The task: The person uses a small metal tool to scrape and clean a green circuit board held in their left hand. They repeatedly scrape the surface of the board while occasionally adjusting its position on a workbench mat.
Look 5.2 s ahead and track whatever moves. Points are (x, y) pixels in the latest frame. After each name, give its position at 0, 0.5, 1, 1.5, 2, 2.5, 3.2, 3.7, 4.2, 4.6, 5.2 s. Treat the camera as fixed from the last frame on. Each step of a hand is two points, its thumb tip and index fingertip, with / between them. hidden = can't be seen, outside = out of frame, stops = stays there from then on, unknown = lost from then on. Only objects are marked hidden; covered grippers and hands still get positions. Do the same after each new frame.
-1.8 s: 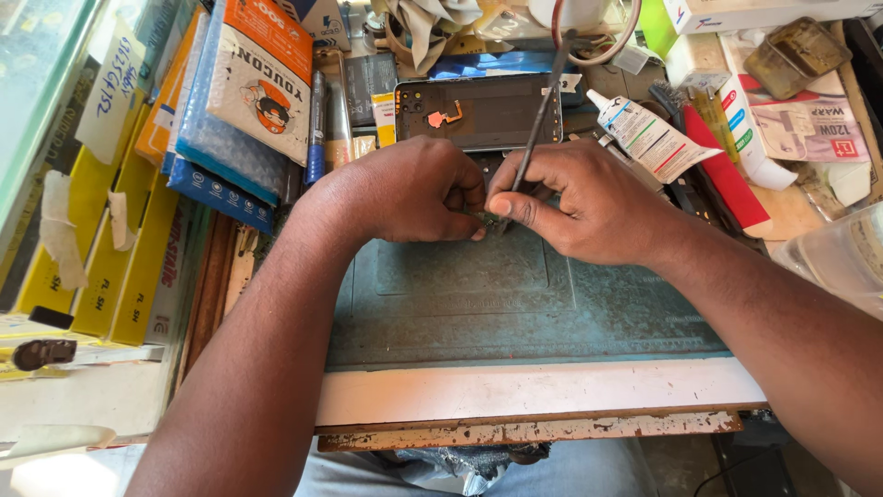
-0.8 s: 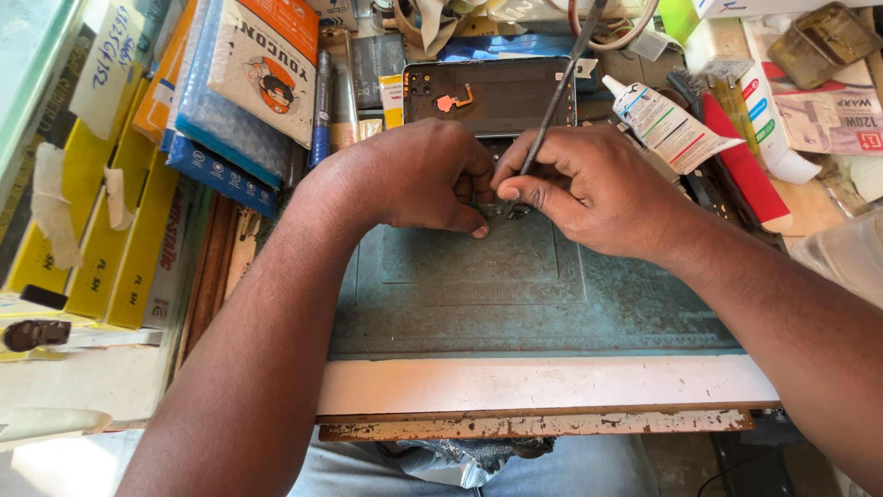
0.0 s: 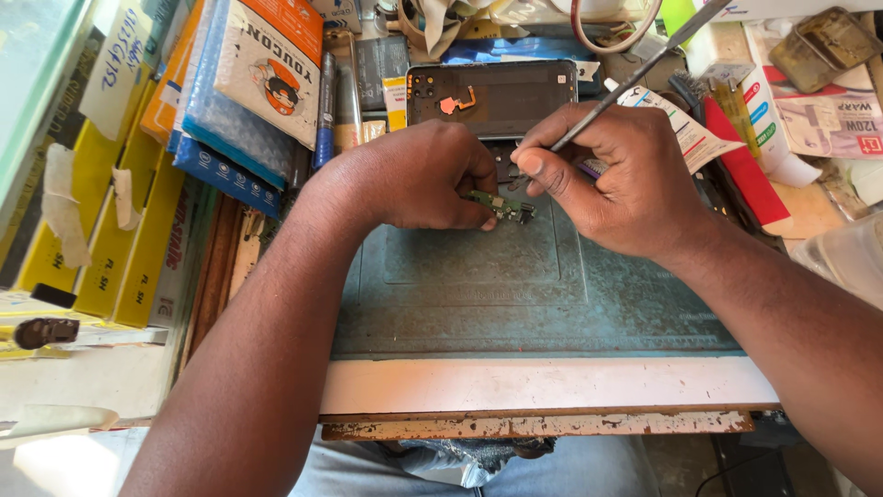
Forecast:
thin metal scraping tool: (614, 97) (612, 104) (613, 105) (610, 113) (619, 112) (606, 115) (610, 118) (615, 126) (615, 127) (609, 130) (591, 168)
right hand: (525, 159)/(525, 158) (519, 179)/(519, 174) (520, 170)/(520, 171) (516, 178)/(516, 171) (516, 173)/(516, 169) (512, 183)/(515, 174) (513, 182)/(517, 172) (515, 177)/(520, 172) (513, 182)/(518, 173) (512, 185)/(518, 178) (510, 211)/(513, 195)

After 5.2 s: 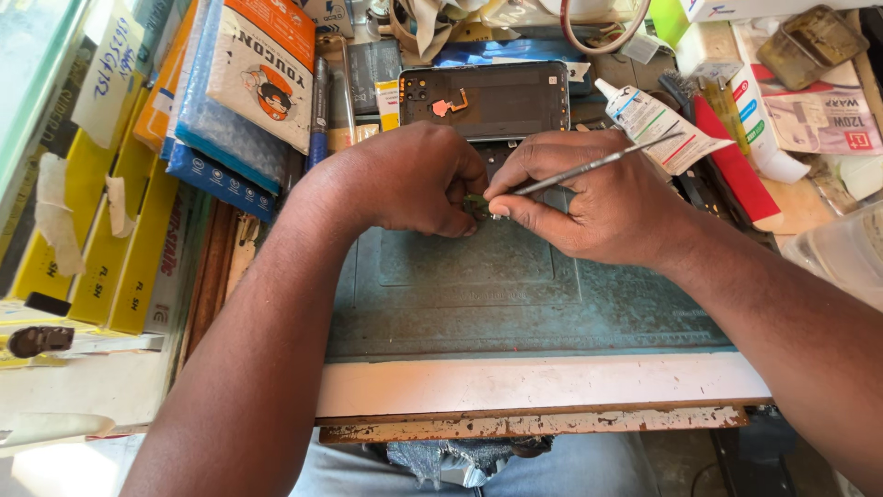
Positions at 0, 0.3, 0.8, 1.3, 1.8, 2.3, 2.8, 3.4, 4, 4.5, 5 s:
thin metal scraping tool: (579, 170) (577, 181) (581, 189) (585, 192) (580, 189) (584, 192) (579, 178) (574, 170) (577, 159) (573, 160) (580, 167)
small green circuit board: (479, 207) (476, 207) (471, 206) (455, 194) (459, 195) (455, 195) (457, 203) (461, 201) (464, 203) (472, 208) (476, 208)
left hand: (463, 233)/(465, 202) (464, 234)/(463, 207) (465, 251)/(452, 211) (468, 253)/(478, 202) (462, 249)/(479, 203) (466, 248)/(476, 207) (464, 246)/(493, 194) (464, 237)/(495, 186) (455, 233)/(486, 178) (464, 227)/(495, 184) (473, 239)/(492, 211)

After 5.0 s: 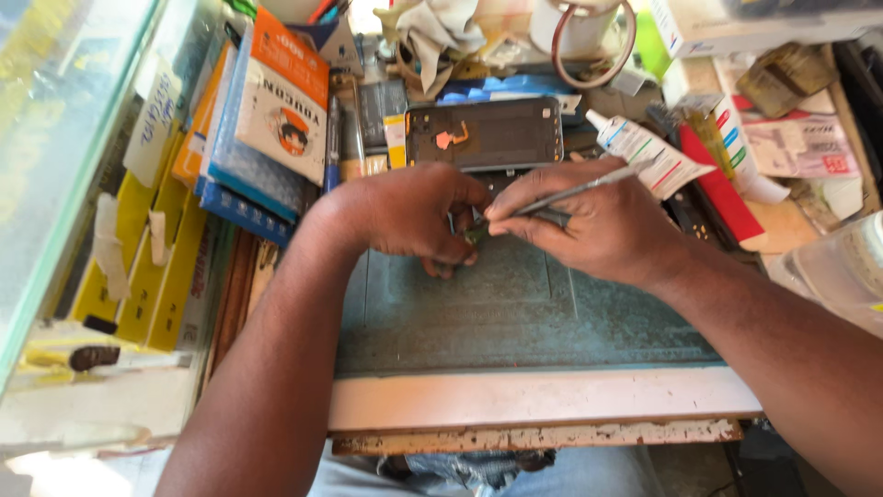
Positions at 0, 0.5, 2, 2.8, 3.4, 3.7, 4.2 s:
thin metal scraping tool: (563, 195) (570, 195) (609, 182) (594, 163) (567, 174) (566, 177) (576, 159)
small green circuit board: (472, 232) (465, 235) (479, 228) (478, 245) (485, 243) (484, 243) (492, 248)
left hand: (470, 261)/(487, 235) (477, 270)/(486, 238) (477, 238)/(492, 217) (466, 222)/(485, 220) (465, 231)/(488, 227) stops
right hand: (503, 235)/(498, 214) (501, 231)/(494, 213) (518, 203)/(515, 198) (506, 221)/(513, 199) (500, 225)/(504, 211) (500, 231)/(504, 217) (506, 216)/(521, 210)

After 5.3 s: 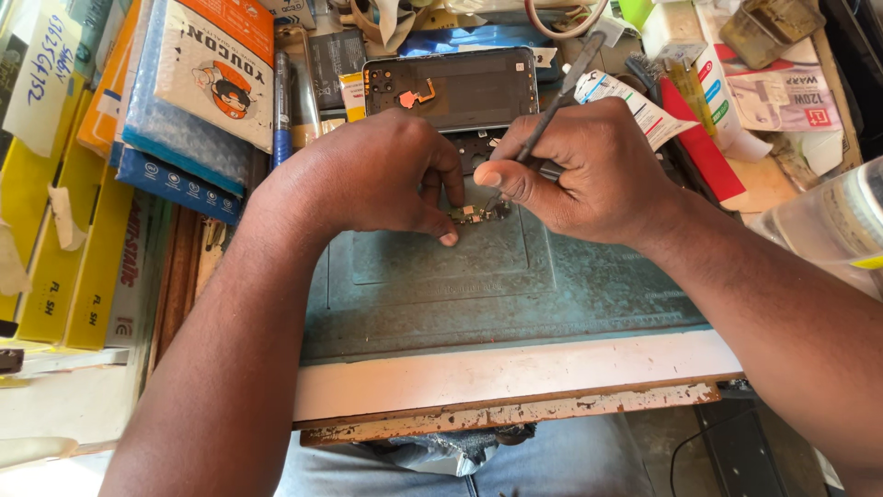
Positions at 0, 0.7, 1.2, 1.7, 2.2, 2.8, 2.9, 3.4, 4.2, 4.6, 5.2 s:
thin metal scraping tool: (549, 113) (534, 138) (539, 127) (529, 133) (530, 134) (534, 134) (533, 135) (537, 133) (541, 128) (529, 123) (514, 130)
left hand: (446, 245)/(447, 206) (439, 220)/(433, 204) (441, 222)/(437, 205) (440, 216)/(439, 204) (442, 219)/(443, 205) (441, 222)/(444, 206) (442, 219)/(445, 205) (437, 208)/(448, 201) (441, 229)/(459, 202) stops
right hand: (480, 182)/(501, 172) (469, 198)/(483, 192) (474, 180)/(487, 180) (474, 185)/(490, 187) (478, 168)/(488, 189) (478, 176)/(489, 192) (477, 172)/(487, 188) (477, 176)/(485, 186) (482, 172)/(492, 184) (475, 172)/(486, 178) (472, 184)/(483, 183)

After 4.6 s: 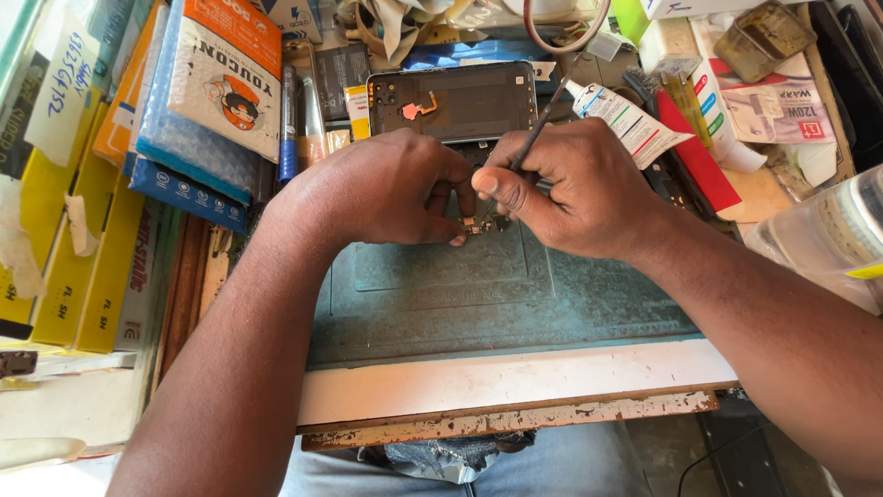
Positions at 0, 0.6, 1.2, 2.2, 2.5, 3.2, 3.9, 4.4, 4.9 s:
thin metal scraping tool: (533, 135) (517, 142) (524, 124) (524, 125) (536, 125) (552, 120) (543, 122) (541, 134) (539, 134)
left hand: (449, 239)/(460, 210) (449, 234)/(450, 205) (452, 237)/(454, 206) (456, 237)/(463, 216) (460, 250)/(453, 205) (456, 219)/(464, 210) (457, 212)/(471, 202) stops

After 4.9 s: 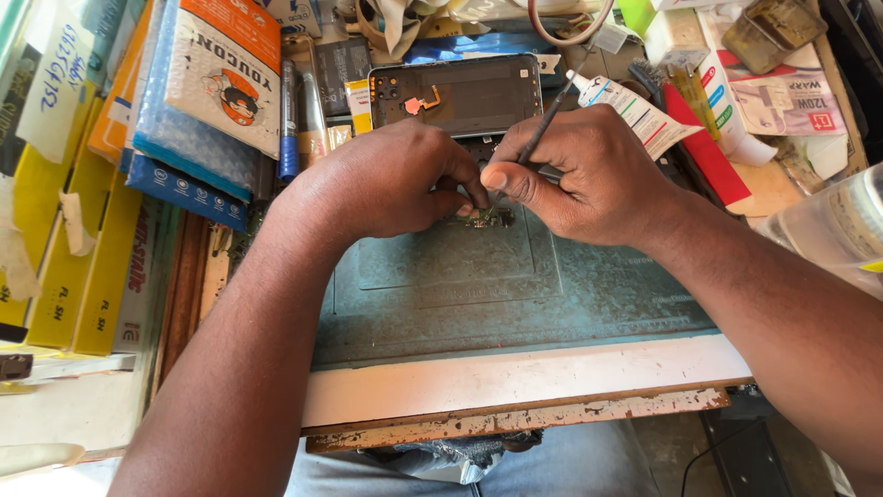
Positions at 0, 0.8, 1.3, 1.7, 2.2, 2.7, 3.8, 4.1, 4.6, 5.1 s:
thin metal scraping tool: (542, 127) (538, 119) (540, 119) (527, 122) (522, 125) (522, 124) (524, 123) (523, 121) (527, 119) (528, 136)
left hand: (459, 206)/(476, 204) (455, 202)/(467, 196) (454, 207)/(468, 195) (458, 197)/(472, 191) (467, 219)/(463, 200) (450, 201)/(467, 196) (429, 203)/(424, 200) (430, 204)/(428, 200) (427, 203)/(431, 197) (420, 191)/(429, 193)
right hand: (487, 182)/(498, 178) (491, 188)/(492, 189) (499, 176)/(488, 185) (492, 181)/(485, 188) (482, 194)/(486, 193) (480, 200)/(496, 191) (481, 194)/(483, 191) (478, 196)/(483, 192) (485, 190)/(484, 189) (479, 208)/(477, 200)

